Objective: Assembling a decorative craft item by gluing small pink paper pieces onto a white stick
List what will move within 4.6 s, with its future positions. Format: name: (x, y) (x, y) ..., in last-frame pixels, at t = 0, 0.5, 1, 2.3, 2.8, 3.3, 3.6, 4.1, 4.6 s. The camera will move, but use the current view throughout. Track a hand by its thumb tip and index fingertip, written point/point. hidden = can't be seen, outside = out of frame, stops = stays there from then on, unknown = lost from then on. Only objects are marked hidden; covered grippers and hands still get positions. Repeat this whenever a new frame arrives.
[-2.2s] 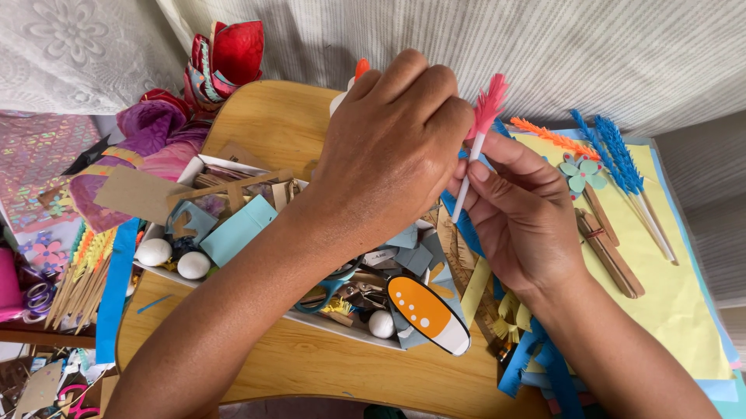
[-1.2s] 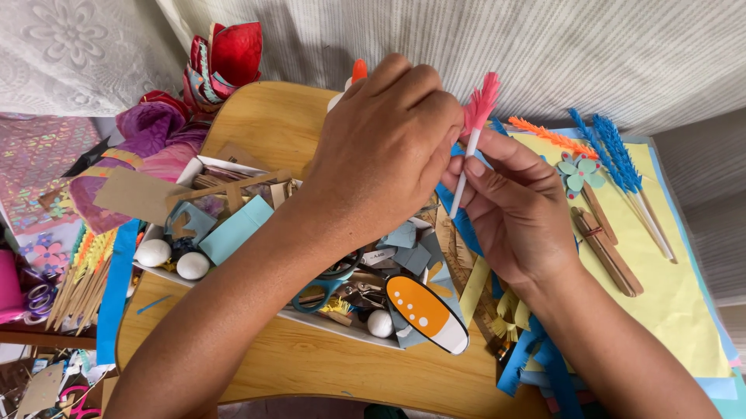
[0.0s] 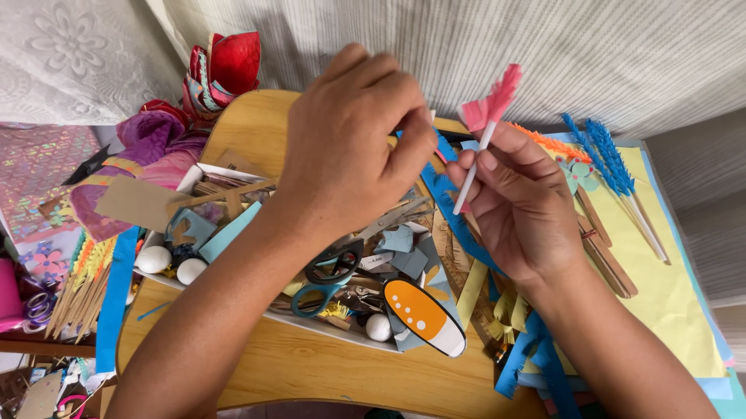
white stick with pink paper fringe: (486, 139) (501, 131) (500, 133) (482, 144) (472, 148) (471, 147) (476, 143) (485, 139) (495, 135)
small white paper scrap: (432, 115) (466, 115) (467, 118) (447, 135) (431, 129) (419, 120) hidden hidden hidden
left hand: (419, 109)/(395, 128) (390, 153)/(353, 154) (407, 132)/(379, 144) (436, 129)/(424, 139) (410, 124)/(405, 133) (406, 115)/(395, 120) (295, 60)/(277, 76) (289, 92)/(271, 79) (285, 97)/(262, 66)
right hand: (482, 159)/(482, 128) (494, 152)/(489, 125) (492, 153)/(486, 118) (477, 167)/(467, 137) (470, 172)/(465, 146) (472, 169)/(465, 141) (475, 165)/(469, 142) (483, 160)/(480, 138) (492, 154)/(487, 131)

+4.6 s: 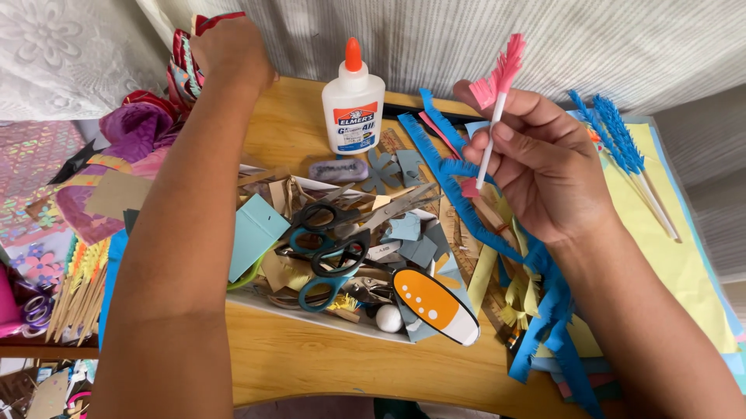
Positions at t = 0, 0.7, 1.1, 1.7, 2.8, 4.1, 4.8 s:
white stick with pink paper fringe: (498, 111) (570, 62) (576, 62) (460, 145) (428, 168) (426, 178) (423, 184)
small pink paper piece: (469, 187) (482, 191) (487, 155) (393, 163) (365, 179) (389, 177) (386, 176)
left hand: (273, 80)/(247, 46) (480, 210)/(463, 200) (484, 156)/(479, 166) (386, 183)/(381, 174) (380, 180)/(368, 185) (394, 185)/(390, 188) (392, 181)/(389, 193)
right hand: (495, 132)/(489, 106) (560, 83)/(558, 57) (565, 85)/(568, 52) (464, 166)/(444, 136) (436, 191)/(417, 165) (430, 194)/(425, 172) (428, 203)/(426, 175)

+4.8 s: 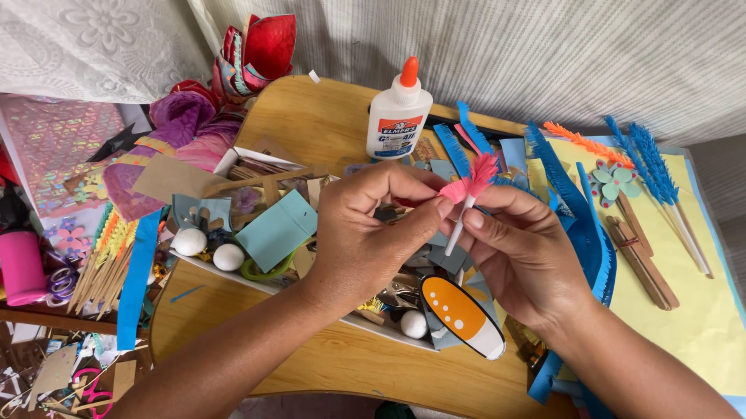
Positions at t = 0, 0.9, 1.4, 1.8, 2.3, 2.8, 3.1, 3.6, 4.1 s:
white stick with pink paper fringe: (469, 203) (466, 208) (465, 211) (465, 211) (464, 213) (471, 200) (498, 178) stops
small pink paper piece: (449, 193) (448, 196) (448, 194) (448, 193) (447, 193) (439, 190) (460, 168) (464, 169) (467, 178)
left hand: (447, 198)/(443, 209) (447, 200)/(441, 207) (447, 197)/(437, 209) (446, 199)/(436, 209) (446, 201)/(433, 210) (434, 195)/(438, 173) (458, 205)/(428, 196) (473, 226)/(462, 227) (472, 229)/(464, 234)
right hand: (472, 221)/(474, 194) (469, 228)/(472, 202) (467, 230)/(467, 206) (466, 231)/(463, 206) (466, 232)/(467, 206) (474, 217)/(466, 197) (500, 192)/(495, 173) (501, 194)/(503, 178) (515, 179)/(499, 172)

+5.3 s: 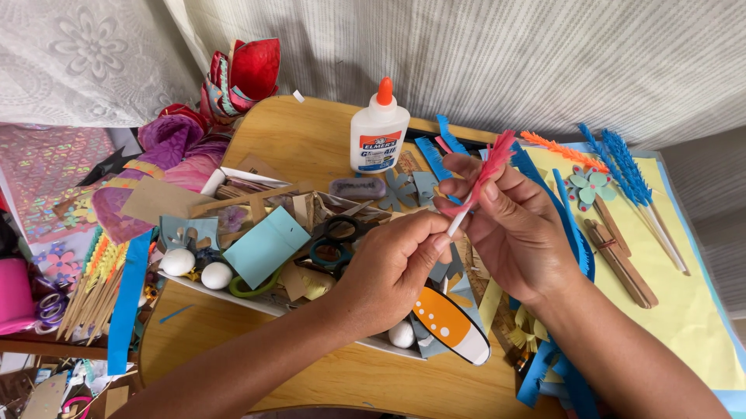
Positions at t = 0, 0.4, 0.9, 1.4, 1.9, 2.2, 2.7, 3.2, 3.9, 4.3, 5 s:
white stick with pink paper fringe: (478, 186) (476, 185) (478, 186) (483, 190) (484, 192) (488, 197) (487, 200) (472, 193) (471, 190) (470, 193) (473, 188)
small pink paper piece: (457, 207) (452, 176) (452, 184) (456, 191) (467, 201) (475, 207) hidden hidden hidden hidden hidden
left hand: (444, 238)/(455, 240) (440, 238)/(448, 236) (443, 240)/(448, 241) (440, 237)/(460, 239) (451, 243)/(454, 257) (453, 245)/(449, 270) (454, 251)/(469, 269) (451, 242)/(465, 247) (453, 241)/(455, 249) (449, 242)/(465, 245) (452, 242)/(459, 237)
right hand: (483, 190)/(470, 173) (485, 189)/(477, 177) (486, 195)/(483, 186) (491, 202)/(483, 189) (491, 202)/(480, 184) (492, 208)/(480, 192) (489, 208)/(476, 199) (477, 201)/(456, 197) (475, 202)/(470, 193) (475, 205)/(469, 192) (476, 198)/(470, 187)

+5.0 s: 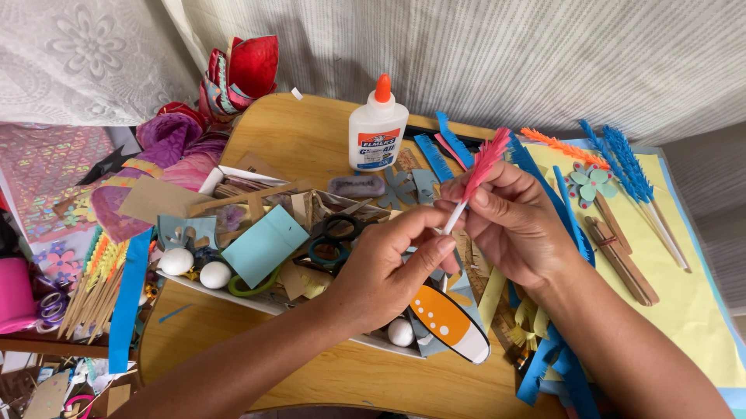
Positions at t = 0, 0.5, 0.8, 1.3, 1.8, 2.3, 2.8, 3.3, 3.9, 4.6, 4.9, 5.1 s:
white stick with pink paper fringe: (472, 186) (471, 189) (470, 191) (471, 194) (464, 182) (462, 181) (464, 175) (529, 125) (588, 110) (550, 126) (523, 138) (519, 142)
left hand: (451, 241)/(458, 236) (447, 242)/(455, 238) (446, 240)/(457, 244) (449, 242)/(460, 252) (448, 242)/(452, 239) (449, 239)/(451, 242) (444, 234)/(446, 229) (416, 211)/(420, 195) (407, 208)/(407, 202) (330, 124)/(341, 121) (276, 89)/(285, 90) (283, 87)/(289, 92)
right hand: (476, 197)/(469, 185) (474, 202)/(461, 195) (473, 205)/(458, 195) (474, 209)/(454, 202) (465, 200)/(450, 183) (467, 198)/(450, 188) (467, 193)/(463, 179) (527, 125)/(522, 121) (588, 114)/(586, 108) (550, 132)/(544, 127) (527, 143)/(520, 136) (523, 147)/(515, 141)

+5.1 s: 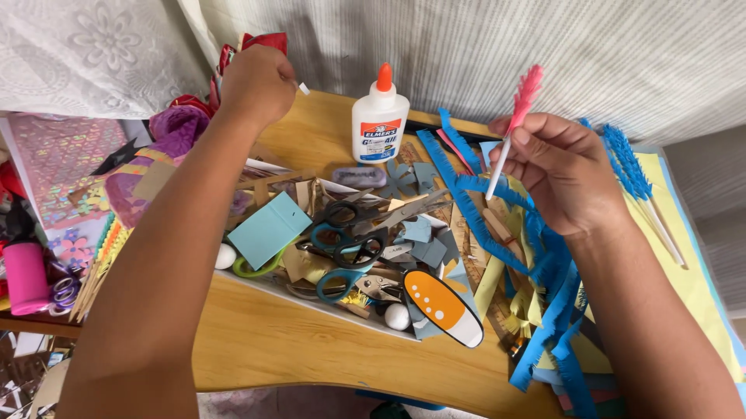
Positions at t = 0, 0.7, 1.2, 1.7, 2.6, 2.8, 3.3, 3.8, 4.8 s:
white stick with pink paper fringe: (513, 130) (503, 139) (552, 118) (620, 89) (629, 92) (638, 90) (630, 90) (631, 90) (679, 81)
short blue fringed paper strip: (458, 140) (458, 140) (458, 140) (458, 140) (491, 158) (547, 145) hidden hidden hidden
pink fringed paper strip: (452, 148) (452, 148) (452, 148) (452, 148) (452, 148) (452, 148) (467, 172) (477, 159) (466, 200)
left hand: (289, 80)/(295, 85) (284, 88)/(292, 88) (297, 92)/(294, 85) (479, 118)/(486, 127) (473, 133)/(489, 142) (570, 163)/(550, 166) (448, 157)/(456, 138) (467, 93)/(471, 112) (469, 152)/(473, 154)
right hand: (516, 135)/(509, 130) (507, 144)/(499, 137) (553, 122)/(546, 117) (621, 87)/(614, 81) (634, 86)/(629, 84) (644, 85)/(637, 83) (634, 87)/(628, 81) (637, 84)/(630, 83) (692, 66)/(687, 66)

